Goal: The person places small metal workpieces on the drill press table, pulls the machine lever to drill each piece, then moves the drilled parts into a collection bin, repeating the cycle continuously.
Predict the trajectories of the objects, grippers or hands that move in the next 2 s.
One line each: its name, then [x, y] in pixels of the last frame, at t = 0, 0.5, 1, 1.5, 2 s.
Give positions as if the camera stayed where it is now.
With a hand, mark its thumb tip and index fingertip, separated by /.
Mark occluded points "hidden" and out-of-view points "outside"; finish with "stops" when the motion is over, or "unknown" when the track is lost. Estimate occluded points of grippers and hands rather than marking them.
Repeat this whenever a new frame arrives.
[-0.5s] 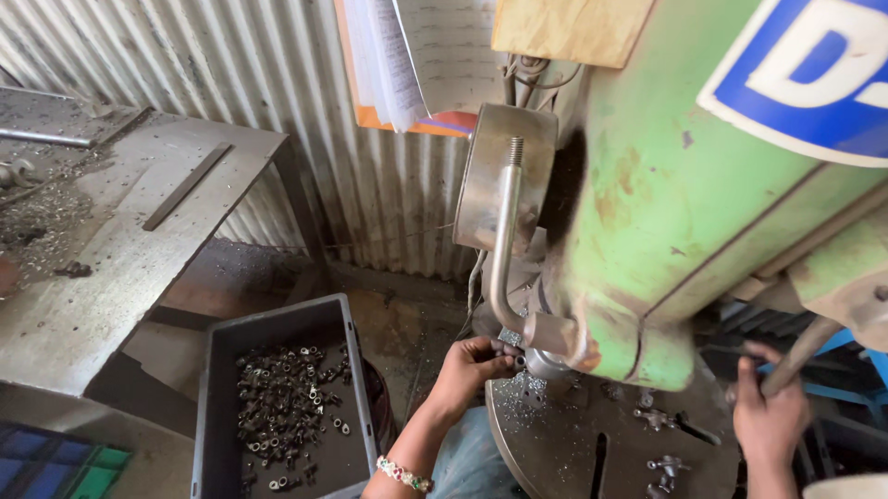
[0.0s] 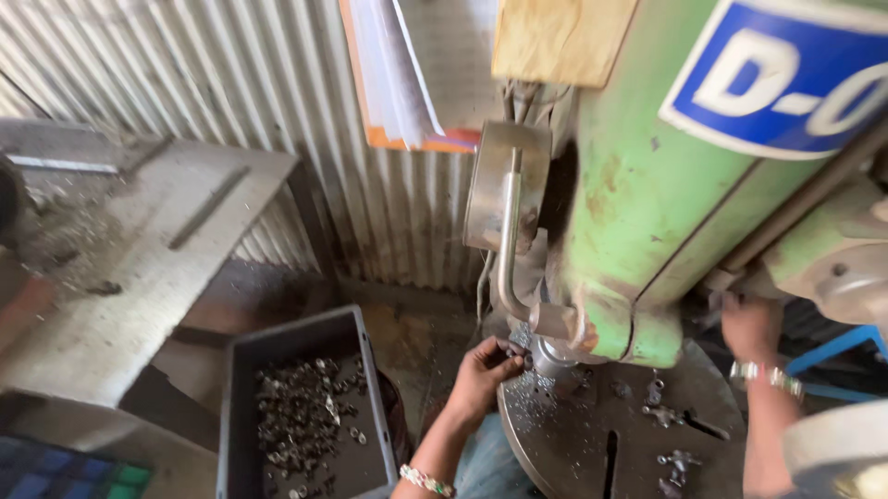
drill press feed lever: [735, 295] [795, 348] [780, 353] [736, 289] hidden
left hand: [519, 360]/[518, 355] [506, 340]/[504, 352] [515, 351]/[512, 362] [522, 341]/[519, 351] [383, 374]/[400, 375]
right hand: [726, 280]/[724, 269] [749, 407]/[766, 377] [741, 362]/[735, 353] [707, 271]/[731, 262] [748, 411]/[775, 408]

